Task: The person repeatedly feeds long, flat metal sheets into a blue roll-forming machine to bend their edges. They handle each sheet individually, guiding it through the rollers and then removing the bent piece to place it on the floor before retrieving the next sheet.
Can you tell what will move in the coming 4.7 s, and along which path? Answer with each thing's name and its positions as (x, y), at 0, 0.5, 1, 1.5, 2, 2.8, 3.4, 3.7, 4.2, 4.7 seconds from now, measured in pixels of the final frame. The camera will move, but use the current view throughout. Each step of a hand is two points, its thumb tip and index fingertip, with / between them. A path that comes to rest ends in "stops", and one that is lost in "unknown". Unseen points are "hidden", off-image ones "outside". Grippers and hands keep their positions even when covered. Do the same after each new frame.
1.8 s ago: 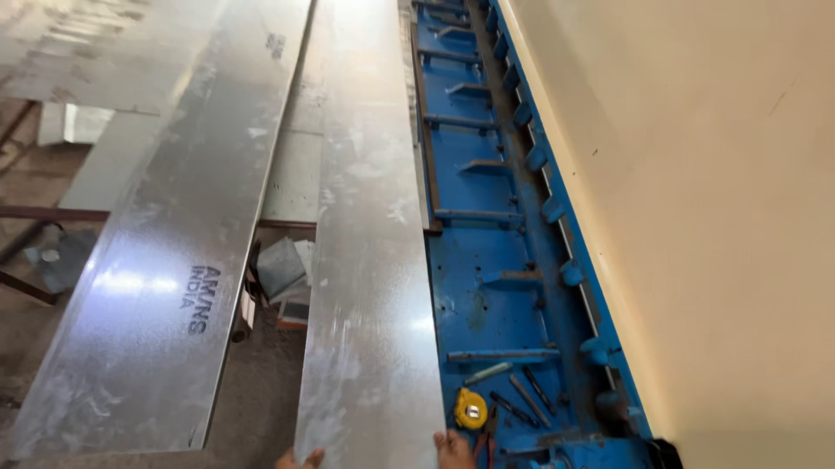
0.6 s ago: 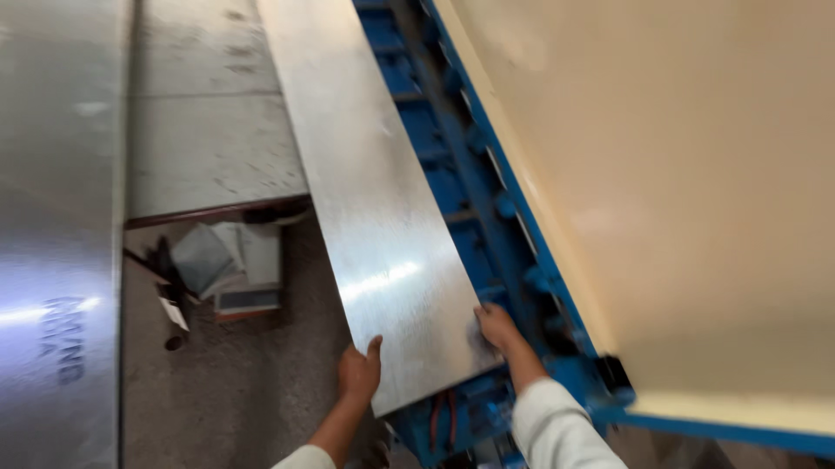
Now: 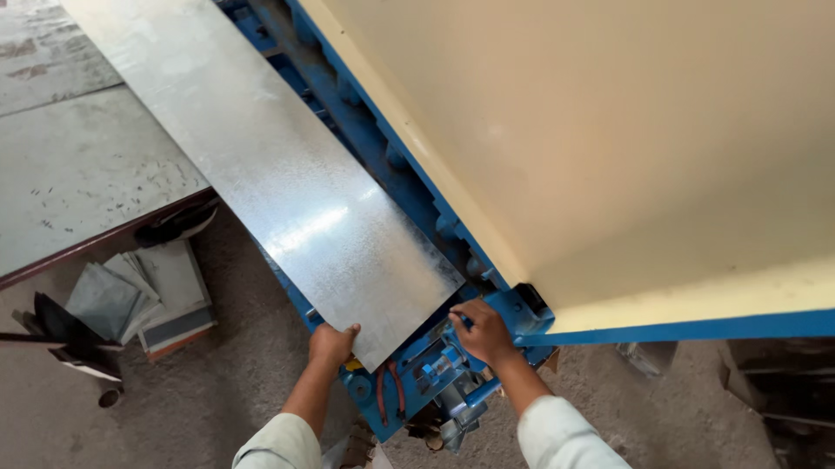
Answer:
long plain galvanized metal sheet: (261, 143) (273, 135) (248, 128) (218, 103) (219, 97) (228, 101) stops
left hand: (357, 326)/(344, 335) (382, 318)/(371, 329) (383, 315)/(373, 322) (384, 309)/(373, 317) (385, 311)/(370, 319) (390, 311)/(373, 314) (387, 316)/(363, 326) stops

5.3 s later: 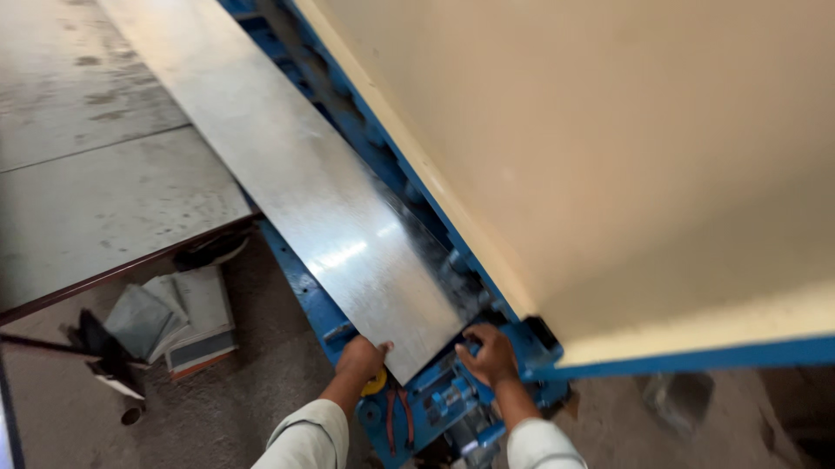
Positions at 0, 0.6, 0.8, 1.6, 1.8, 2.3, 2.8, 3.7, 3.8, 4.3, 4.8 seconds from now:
long plain galvanized metal sheet: (274, 150) (252, 153) (266, 159) (282, 168) (302, 177) (343, 191) (353, 198) (352, 195) stops
left hand: (392, 343)/(374, 348) (380, 335)/(365, 352) (380, 335)/(364, 357) (385, 336)/(374, 357) (379, 339)/(372, 355) (399, 316)/(396, 325) (391, 318)/(386, 331) (405, 323)/(399, 324) stops
right hand: (459, 347)/(468, 334) (446, 335)/(459, 333) (451, 336)/(461, 339) (454, 339)/(463, 342) (455, 342)/(463, 343) (453, 348)/(461, 348) (455, 351)/(462, 350) (451, 347)/(463, 346) (448, 349)/(461, 348) (456, 341)/(466, 349) (457, 340)/(467, 348)

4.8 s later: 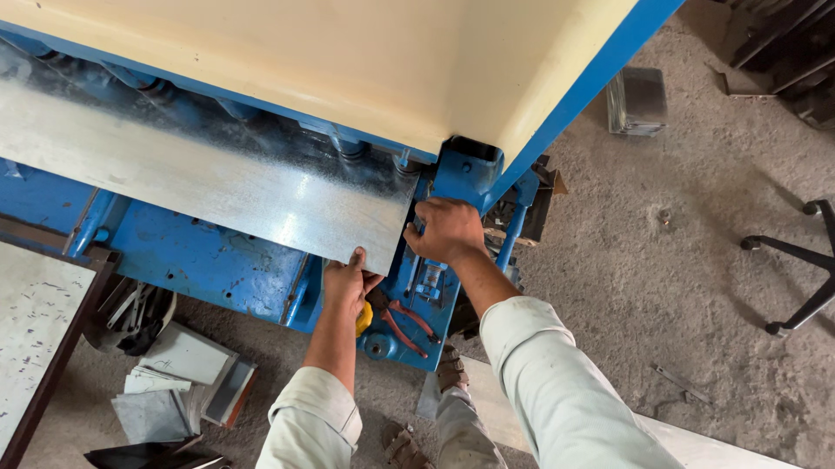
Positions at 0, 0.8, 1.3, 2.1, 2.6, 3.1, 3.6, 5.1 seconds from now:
long plain galvanized metal sheet: (180, 159) (190, 158) (200, 155) (200, 150) (214, 152) (216, 148) (225, 148) (212, 142)
left hand: (358, 247)/(358, 254) (356, 243)/(354, 242) (353, 241)/(349, 240) (362, 243)/(355, 237) (361, 239)/(353, 231) (366, 233)/(363, 232) (369, 231)/(366, 245) (370, 230)/(369, 242)
right hand: (412, 225)/(427, 226) (408, 221)/(426, 222) (406, 217)/(423, 216) (402, 210)/(417, 208) (400, 211)/(421, 212) (400, 207)/(423, 211) (406, 204)/(431, 211) (408, 200)/(432, 208)

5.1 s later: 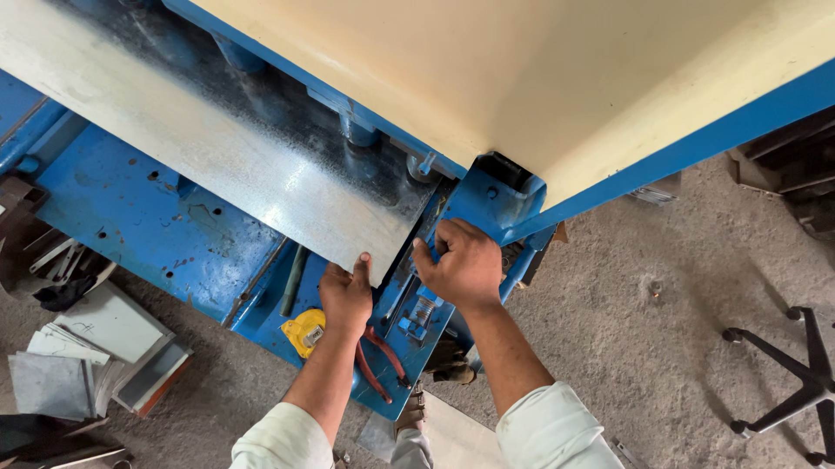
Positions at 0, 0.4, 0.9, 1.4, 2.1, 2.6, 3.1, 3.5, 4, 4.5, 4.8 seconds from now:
long plain galvanized metal sheet: (209, 120) (208, 119) (209, 120) (210, 122) (204, 115) (129, 110) (7, 159) outside outside outside outside
left hand: (365, 256)/(361, 268) (367, 255)/(364, 258) (368, 256)/(362, 273) (367, 256)/(364, 270) (369, 256)/(362, 275) (370, 264)/(370, 272) (312, 357)/(318, 361) outside/(295, 461) outside outside outside
right hand: (421, 240)/(446, 257) (422, 241)/(448, 258) (422, 242)/(448, 259) (421, 242)/(448, 259) (423, 243)/(451, 260) (429, 249)/(456, 266) (432, 324)/(422, 334) (324, 398)/(330, 384) outside outside outside

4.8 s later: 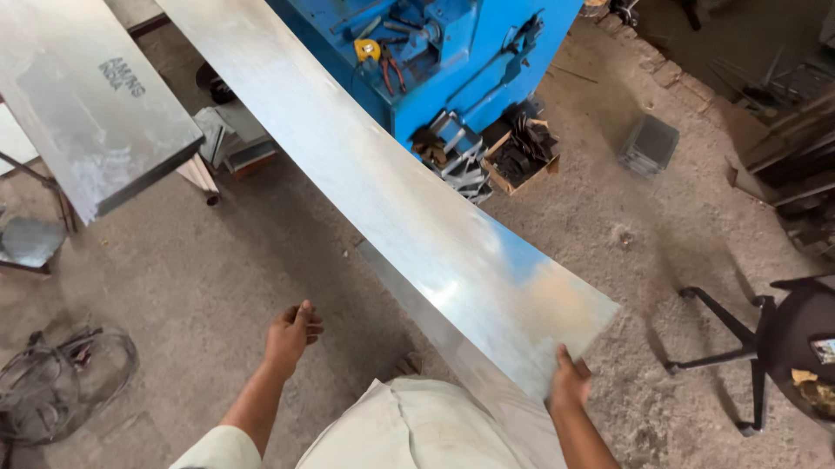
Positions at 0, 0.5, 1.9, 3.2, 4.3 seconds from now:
long plain galvanized metal sheet: (359, 169) (419, 272) outside outside (513, 407)
left hand: (306, 305)/(315, 313) (299, 396)/(306, 392) outside outside outside
right hand: (561, 346)/(561, 361) outside outside outside outside

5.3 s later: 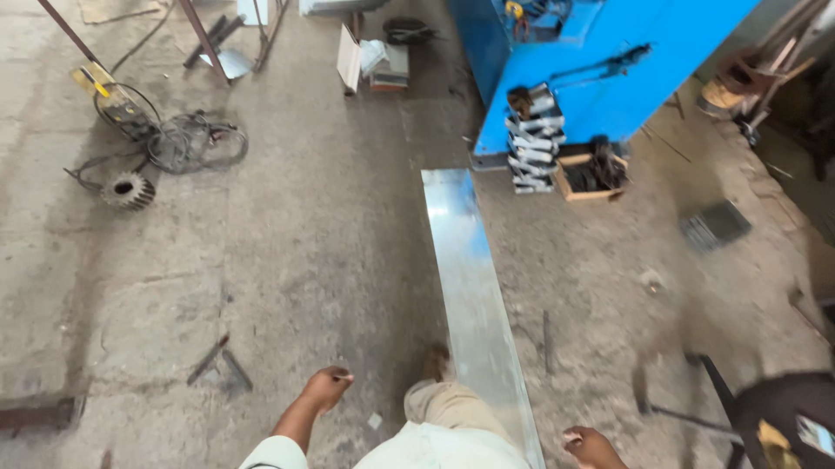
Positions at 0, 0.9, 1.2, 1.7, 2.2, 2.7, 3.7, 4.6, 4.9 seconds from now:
long metal sheet stamped AM/NS INDIA: (339, 5) (339, 5) outside (337, 31) (339, 32) (358, 22) (443, 12) (484, 32) (486, 39)
left hand: (355, 377)/(348, 371) (329, 97)/(324, 100) (324, 50)/(311, 50) (325, 56)/(312, 66) (331, 63)/(310, 68) (325, 36)/(319, 43) (461, 46)/(462, 56) (498, 69)/(500, 75) (499, 82)/(495, 84)
right hand: (553, 436)/(554, 426) (413, 60)/(413, 67) (398, 49)/(399, 58) (380, 60)/(381, 73) (375, 57)/(378, 71) (391, 29)/(395, 44) (491, 52)/(488, 56) (502, 51)/(519, 58) (504, 47)/(518, 40)

